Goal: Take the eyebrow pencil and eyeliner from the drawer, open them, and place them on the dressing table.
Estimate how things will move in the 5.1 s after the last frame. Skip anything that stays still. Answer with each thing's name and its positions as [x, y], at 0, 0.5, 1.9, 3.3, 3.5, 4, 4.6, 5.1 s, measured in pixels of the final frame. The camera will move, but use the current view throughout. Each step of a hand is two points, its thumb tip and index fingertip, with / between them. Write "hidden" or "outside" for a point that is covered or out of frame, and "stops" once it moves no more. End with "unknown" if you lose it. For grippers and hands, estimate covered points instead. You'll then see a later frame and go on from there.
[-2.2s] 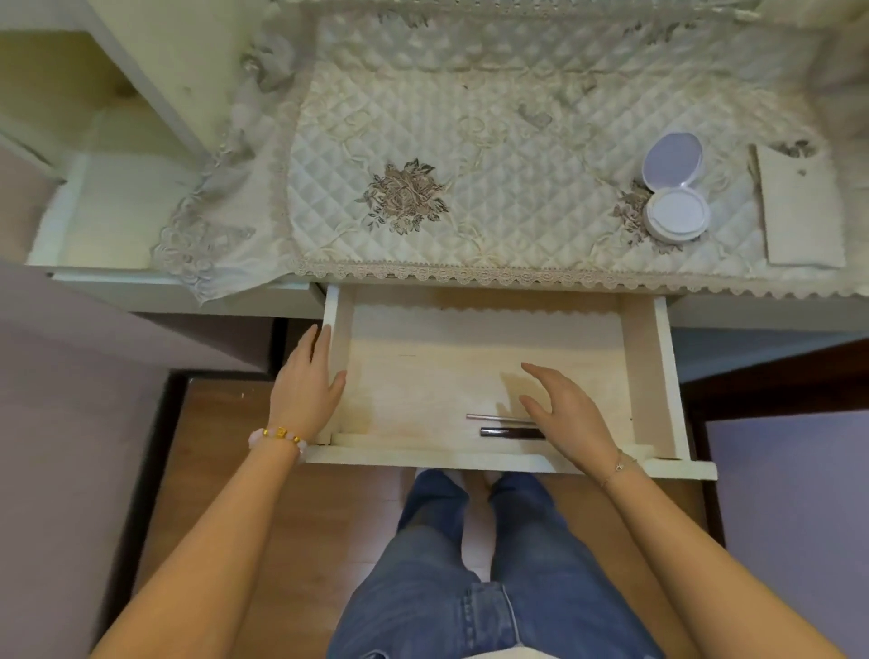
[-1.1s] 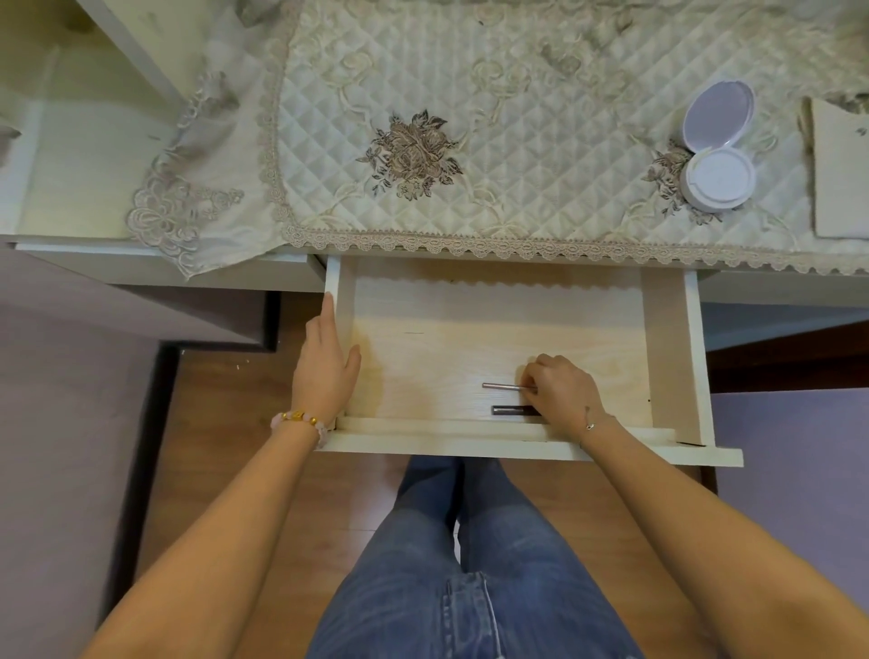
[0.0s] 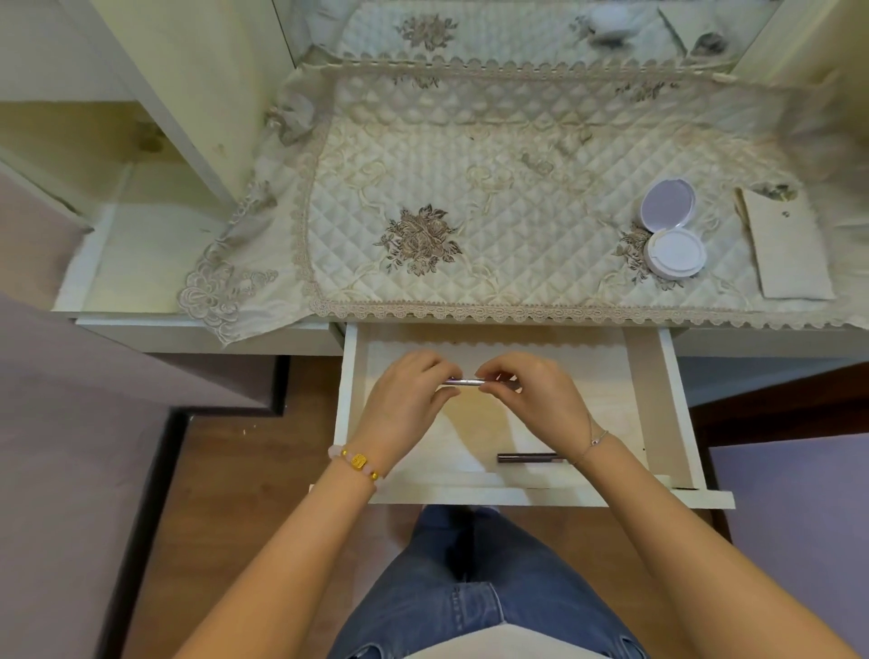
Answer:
slim silver makeup pencil: [478, 383] [476, 389] [574, 322] [603, 271] stops
small silver pencil cap: [448, 382] [448, 389] [498, 290] [558, 257] [566, 262] stops
left hand: [454, 390]/[455, 380] [448, 394]/[449, 388] [503, 296]/[502, 284] [567, 261]/[558, 254] [570, 266]/[560, 258] [505, 327]/[497, 301] [358, 408]/[336, 363] [364, 399]/[338, 354]
right hand: [481, 384]/[475, 376] [482, 388]/[475, 383] [568, 314]/[568, 299] [608, 264]/[612, 257] [614, 273]/[616, 261] [594, 338]/[601, 308] [535, 450]/[525, 423] [537, 452]/[528, 445]

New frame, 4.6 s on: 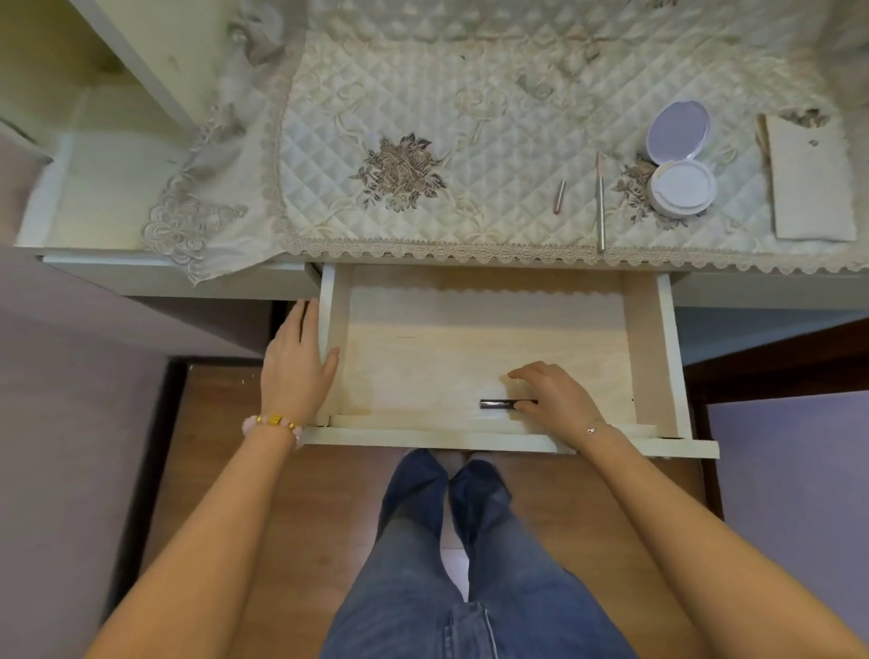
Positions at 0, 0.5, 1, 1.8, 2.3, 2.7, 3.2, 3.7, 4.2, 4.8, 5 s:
dark makeup pen: [515, 404] [515, 401] [484, 355] [462, 318] [470, 305] [534, 285] [525, 267] [529, 208] [515, 203] stops
short dark pen cap: [492, 404] [491, 399] [461, 338] [427, 317] [431, 305] [388, 277] [436, 251] [466, 197] [467, 184] [472, 194] [477, 198]
left hand: [334, 351]/[311, 305] [342, 343]/[315, 297] [352, 344]/[316, 295] [438, 324]/[440, 310] [447, 312]/[445, 301] [395, 283]/[396, 270] [447, 258]/[441, 248] [474, 191]/[463, 186] [477, 180]/[464, 181] [477, 190]/[461, 185] [475, 192]/[458, 186]
right hand: [518, 398]/[510, 372] [522, 401]/[513, 394] [479, 357]/[478, 348] [461, 324]/[459, 305] [476, 319]/[476, 305] [536, 293]/[540, 277] [512, 272]/[523, 259] [515, 196]/[531, 198] [503, 187]/[522, 191] [506, 193]/[528, 190] [510, 196]/[529, 192]

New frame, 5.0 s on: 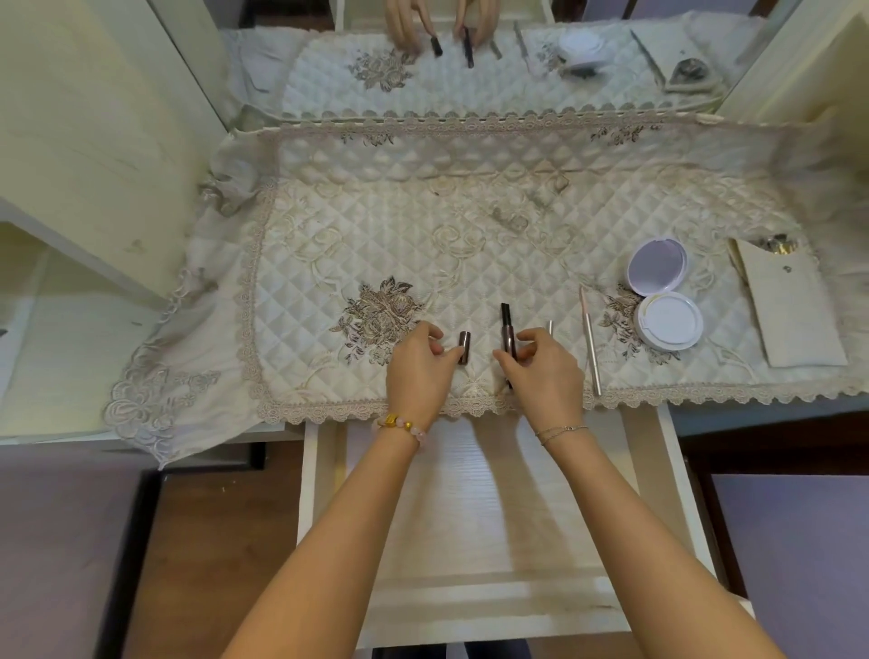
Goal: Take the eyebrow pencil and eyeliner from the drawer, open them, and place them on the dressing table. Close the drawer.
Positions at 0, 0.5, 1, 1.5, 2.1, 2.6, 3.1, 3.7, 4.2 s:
cream wooden drawer: [500, 519] [500, 519] [500, 519] [500, 519] [500, 519] [500, 519] [500, 519] [473, 483] [470, 430]
left hand: [461, 344]/[443, 336] [452, 350]/[440, 331] [433, 411]/[415, 363] [422, 517]/[394, 453] [360, 469]/[371, 411] [382, 478]/[413, 429] [366, 432]/[401, 392] [357, 428]/[396, 395] [357, 418]/[396, 390]
right hand: [498, 346]/[517, 336] [510, 358]/[526, 329] [554, 423]/[572, 368] [535, 516]/[559, 451] [454, 525]/[506, 482] [445, 598]/[506, 583] [409, 634]/[475, 651] [439, 629]/[437, 591] [434, 493]/[430, 471]

